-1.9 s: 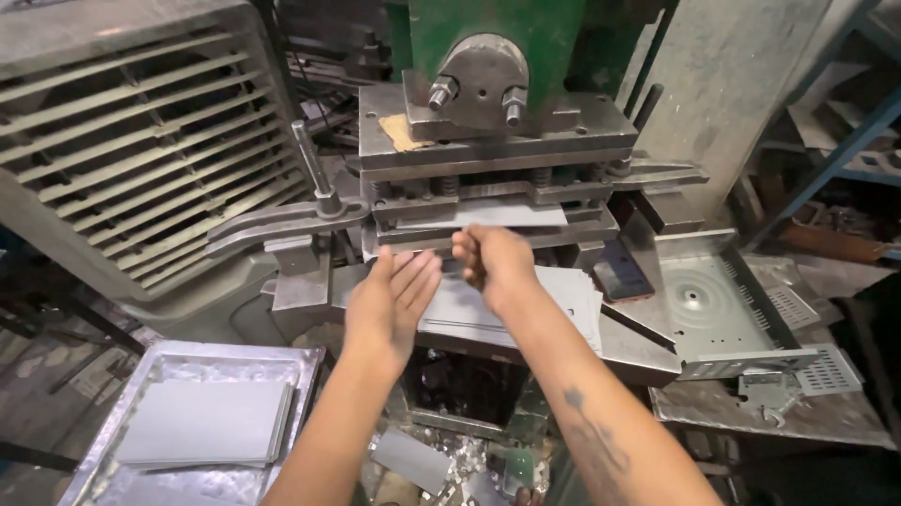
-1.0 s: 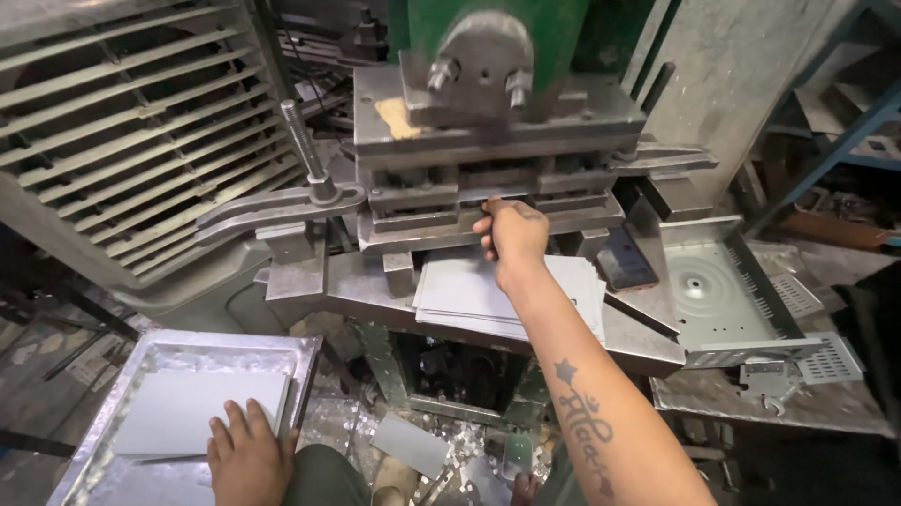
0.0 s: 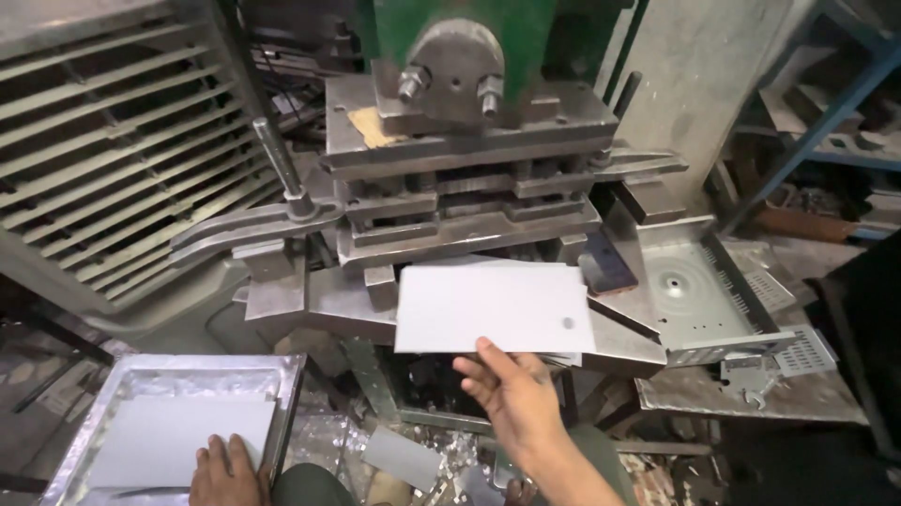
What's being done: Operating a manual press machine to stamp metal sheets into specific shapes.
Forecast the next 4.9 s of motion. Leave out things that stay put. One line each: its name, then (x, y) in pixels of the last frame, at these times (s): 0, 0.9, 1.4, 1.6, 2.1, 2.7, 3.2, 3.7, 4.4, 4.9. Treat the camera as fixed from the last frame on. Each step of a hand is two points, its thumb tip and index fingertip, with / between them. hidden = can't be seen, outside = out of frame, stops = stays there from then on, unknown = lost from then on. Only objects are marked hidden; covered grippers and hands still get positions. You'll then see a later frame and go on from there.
grey rectangular metal sheet: (183, 441) (126, 433) (93, 466) (55, 447) (387, 262) (416, 225) (453, 206) (462, 202) (461, 222) (497, 311)
grey rectangular metal sheet: hidden (163, 442) (156, 473) (157, 461) (157, 461) (157, 461) (157, 461) (175, 449) (173, 449) (130, 449)
left hand: (266, 470)/(234, 439) outside outside outside (364, 288)/(383, 286) (357, 253)/(379, 260) (317, 355)/(332, 346) (282, 432)/(225, 421) (273, 472)/(232, 450) (188, 453)/(149, 430)
right hand: (483, 345)/(478, 351) (477, 365)/(463, 389) (492, 385)/(479, 400) (487, 390)/(472, 400) (460, 298)/(453, 287) (446, 239)/(438, 243) (469, 216)/(462, 216) (469, 211)/(459, 223) (463, 231)/(460, 231) (503, 311)/(496, 322)

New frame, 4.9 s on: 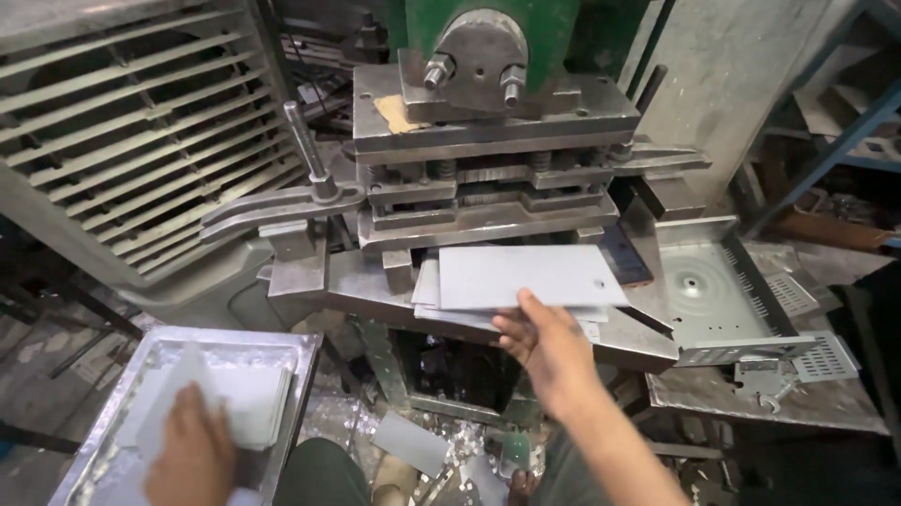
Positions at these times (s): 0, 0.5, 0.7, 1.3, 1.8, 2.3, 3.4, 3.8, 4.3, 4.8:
grey rectangular metal sheet: (172, 401) (308, 334) (442, 284) (492, 193) (490, 185) (496, 193) (525, 284) stops
grey rectangular metal sheet: (237, 401) (237, 401) (237, 401) (237, 401) (237, 401) (211, 405) (213, 401) (343, 302) (484, 209) (484, 188)
left hand: (222, 411)/(188, 387) (217, 388)/(230, 378) (364, 322)/(375, 302) (375, 300)/(392, 293) (250, 367)/(218, 373) (295, 434)/(256, 405) (224, 424)/(203, 407) (241, 345)/(255, 340) (394, 228)/(412, 231) (334, 318)/(350, 308)
right hand: (527, 293)/(519, 304) (467, 359)/(452, 391) (462, 353)/(454, 319) (469, 198)/(459, 201) (501, 196)/(487, 203) (505, 198)/(491, 203) (521, 302)/(496, 324) (476, 341)/(459, 329) (484, 225)/(478, 233) (491, 196)/(485, 196)

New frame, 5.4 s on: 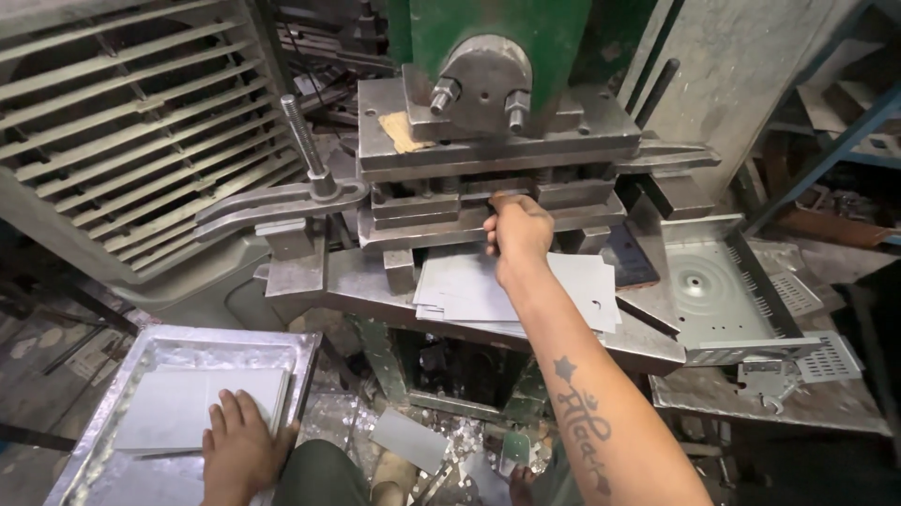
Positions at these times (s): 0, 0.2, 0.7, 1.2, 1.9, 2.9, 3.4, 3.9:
grey rectangular metal sheet: (496, 193) (495, 195) (492, 184) (478, 286) (519, 292) stops
grey rectangular metal sheet: (197, 408) (203, 421) (204, 424) (205, 427) (184, 426) (122, 431) (329, 278) (467, 214)
grey rectangular metal sheet: hidden hidden hidden hidden hidden (183, 448) (169, 422) (169, 422)
left hand: (293, 425)/(237, 393) (289, 429)/(247, 403) (287, 433)/(248, 401) (289, 440)/(250, 412) (194, 472)/(180, 414) outside/(95, 503) (284, 339)/(292, 325) (376, 239)/(388, 240)
right hand: (503, 198)/(492, 197) (502, 200)/(493, 199) (490, 221)/(482, 213) (481, 310)/(469, 306) (500, 360)/(478, 380) (521, 436)/(508, 437) (465, 395)/(454, 367) (478, 228)/(468, 233)

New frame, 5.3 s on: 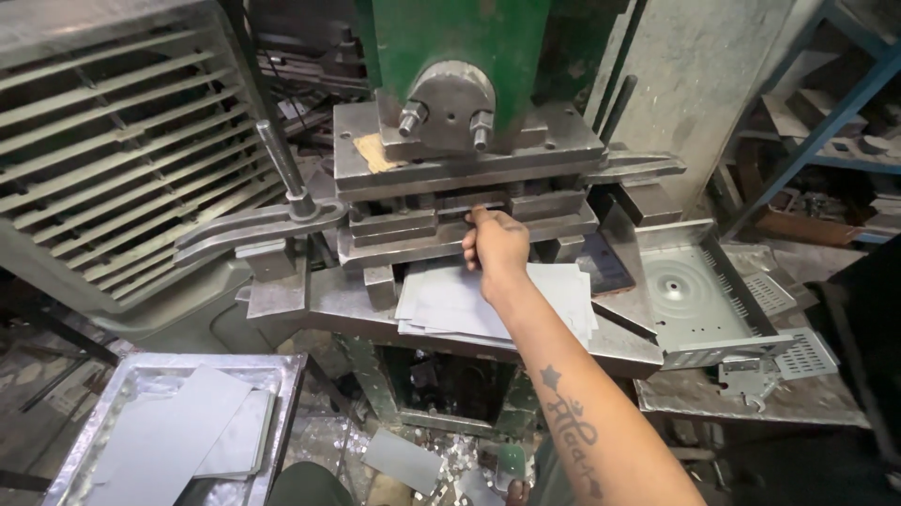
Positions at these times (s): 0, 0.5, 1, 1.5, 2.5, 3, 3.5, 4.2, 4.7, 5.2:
grey rectangular metal sheet: (472, 209) (466, 273) (502, 318) (487, 319) (487, 319) (487, 319) (487, 319) (487, 319) hidden hidden
grey rectangular metal sheet: (169, 436) (147, 460) (141, 416) (450, 271) (463, 212) (466, 214) (459, 218) (458, 350) (469, 319) (469, 319)
grey rectangular metal sheet: (225, 433) (225, 433) (225, 433) (225, 433) (225, 433) (225, 433) (177, 452) (177, 451) (178, 456) (163, 410)
left hand: (17, 464)/(39, 440) (1, 495)/(18, 467) (80, 505)/(80, 474) (363, 309)/(373, 297) (231, 414)/(198, 420) (281, 459)/(223, 429) (265, 464)/(234, 450) (266, 438)/(223, 418) (282, 466)/(214, 446) (60, 415)/(85, 424)
right hand: (479, 210)/(468, 219) (474, 292)/(469, 301) (503, 342)/(485, 354) (462, 319)/(450, 302) (467, 216)/(456, 222) (471, 217)/(464, 216) (472, 220)/(466, 220) (476, 373)/(466, 382) (448, 389)/(431, 420) (440, 422)/(423, 441)

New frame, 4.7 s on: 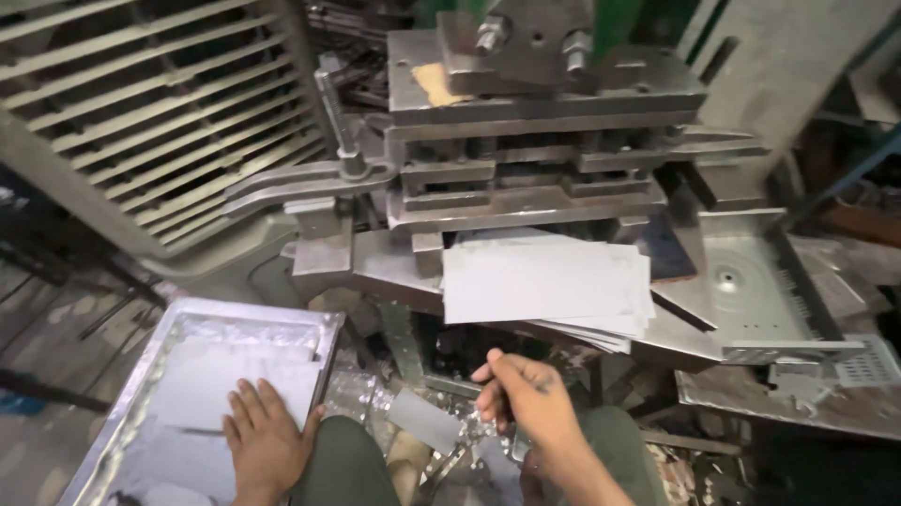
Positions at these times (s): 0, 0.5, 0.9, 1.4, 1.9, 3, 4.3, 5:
grey rectangular metal sheet: (237, 389) (236, 343) (526, 221) (529, 170) (532, 169) (551, 291) (536, 279) (536, 279)
grey rectangular metal sheet: hidden (237, 378) (237, 378) (237, 378) (237, 378) (244, 380) (536, 204) (536, 166)
left hand: (320, 411)/(258, 385) (127, 339)/(148, 350) (433, 218)/(443, 218) (348, 288)/(364, 286) (278, 334)/(278, 333) (286, 420)/(264, 389) (435, 197)/(454, 214) (325, 313)/(339, 308)
right hand: (496, 354)/(477, 382) (484, 385)/(465, 403) (526, 263)/(511, 261) (500, 181)/(490, 183) (537, 179)/(523, 189) (550, 334)/(540, 339) (534, 225)/(527, 229) (530, 179)/(519, 179)

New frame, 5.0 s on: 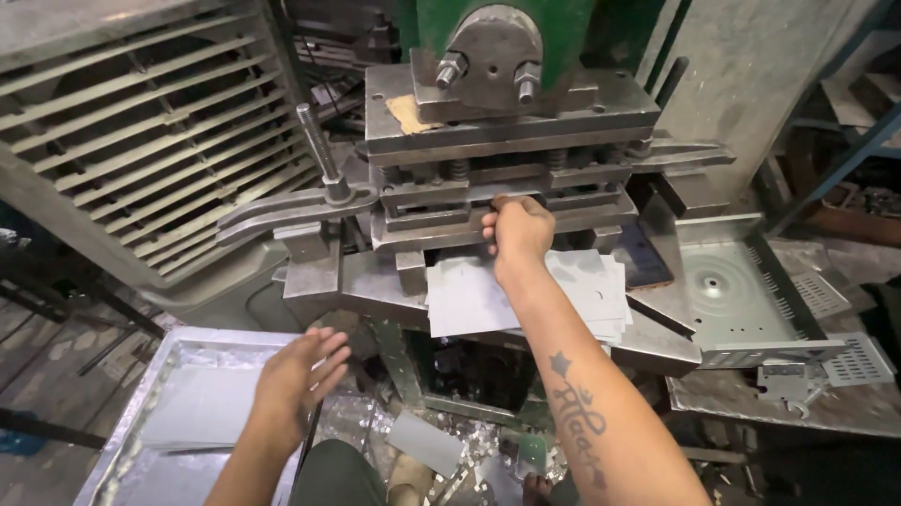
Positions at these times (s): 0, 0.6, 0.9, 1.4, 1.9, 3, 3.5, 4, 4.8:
grey rectangular metal sheet: (504, 190) (504, 191) (509, 190) (504, 191) (505, 195) (526, 298) stops
grey rectangular metal sheet: (211, 406) (211, 406) (211, 406) (211, 406) (211, 406) (211, 406) (268, 358) (317, 317) (502, 203)
left hand: (312, 339)/(327, 333) (269, 408)/(285, 403) (369, 430)/(368, 428) (379, 448)/(377, 437) (377, 446)/(376, 438) (271, 392)/(230, 386) unknown
right hand: (503, 200)/(494, 201) (519, 196)/(509, 205) (499, 203)/(490, 203) (503, 200)/(495, 200) (505, 199)/(495, 198) (515, 355)/(508, 383) unknown

